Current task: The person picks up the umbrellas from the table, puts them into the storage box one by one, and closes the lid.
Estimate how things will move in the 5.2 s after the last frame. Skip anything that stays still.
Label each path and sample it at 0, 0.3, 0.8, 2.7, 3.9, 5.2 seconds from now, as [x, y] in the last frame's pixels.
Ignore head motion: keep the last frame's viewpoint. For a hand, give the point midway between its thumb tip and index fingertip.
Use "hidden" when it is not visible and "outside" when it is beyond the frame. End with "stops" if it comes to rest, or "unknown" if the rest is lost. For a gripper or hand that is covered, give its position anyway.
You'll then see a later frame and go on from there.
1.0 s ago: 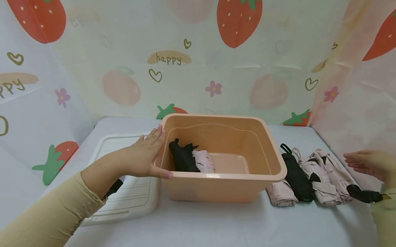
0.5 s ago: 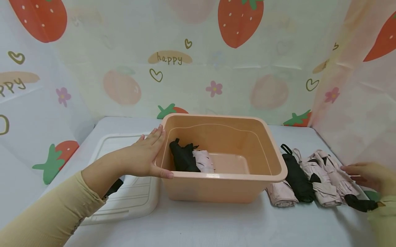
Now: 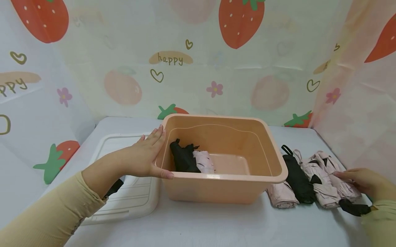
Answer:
large pink folded umbrella: [337, 177] [337, 177] [337, 177] [328, 128] [233, 126] [203, 149]

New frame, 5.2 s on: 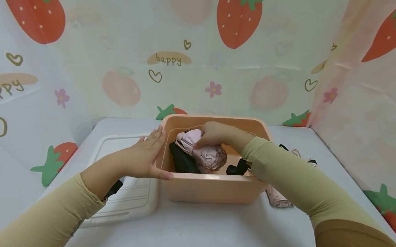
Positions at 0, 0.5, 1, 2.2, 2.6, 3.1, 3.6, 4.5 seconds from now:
large pink folded umbrella: [202, 150] [198, 156] [199, 159] [202, 158] stops
right hand: [198, 144] [194, 153] [197, 160] [212, 135] [237, 120] [286, 116] [319, 135] [316, 158]

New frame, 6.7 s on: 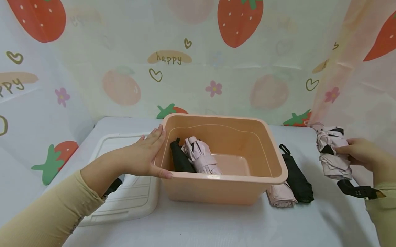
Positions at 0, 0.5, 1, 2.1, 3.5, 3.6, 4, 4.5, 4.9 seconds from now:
pink folded umbrella with black patches: [315, 152] [309, 122] [261, 121] [241, 165] stops

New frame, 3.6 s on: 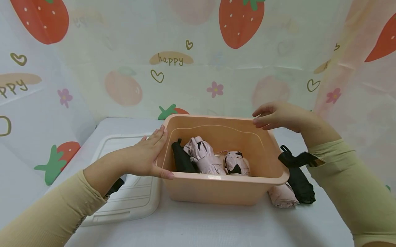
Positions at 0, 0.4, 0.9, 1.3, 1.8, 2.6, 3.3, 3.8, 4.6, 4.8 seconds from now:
black folded umbrella: [299, 180] [299, 180] [299, 180] [299, 180] [299, 180] [300, 180] [299, 180] [302, 179] [310, 123] [300, 115]
right hand: [246, 121] [266, 115] [295, 124] [304, 138] [298, 157] [287, 172] [288, 171] [289, 171] [296, 120] [287, 111]

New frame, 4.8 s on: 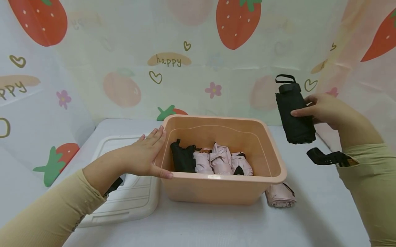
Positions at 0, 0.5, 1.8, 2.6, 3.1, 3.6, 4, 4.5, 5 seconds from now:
black folded umbrella: [295, 114] [252, 117] [210, 147] [196, 157] stops
right hand: [284, 111] [245, 113] [203, 140] [206, 132] [221, 121] [254, 114] [273, 122] [278, 147] [273, 168]

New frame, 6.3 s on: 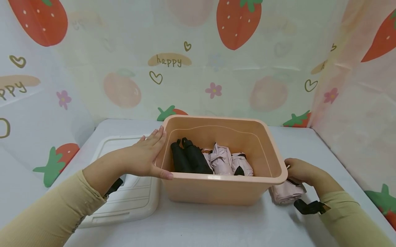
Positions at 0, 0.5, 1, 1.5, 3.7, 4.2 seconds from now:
flat pink folded umbrella: [286, 188] [301, 150] [296, 123] [262, 117] [212, 159] [212, 159]
right hand: [270, 168] [289, 146] [284, 120] [252, 115] [213, 136] [218, 130]

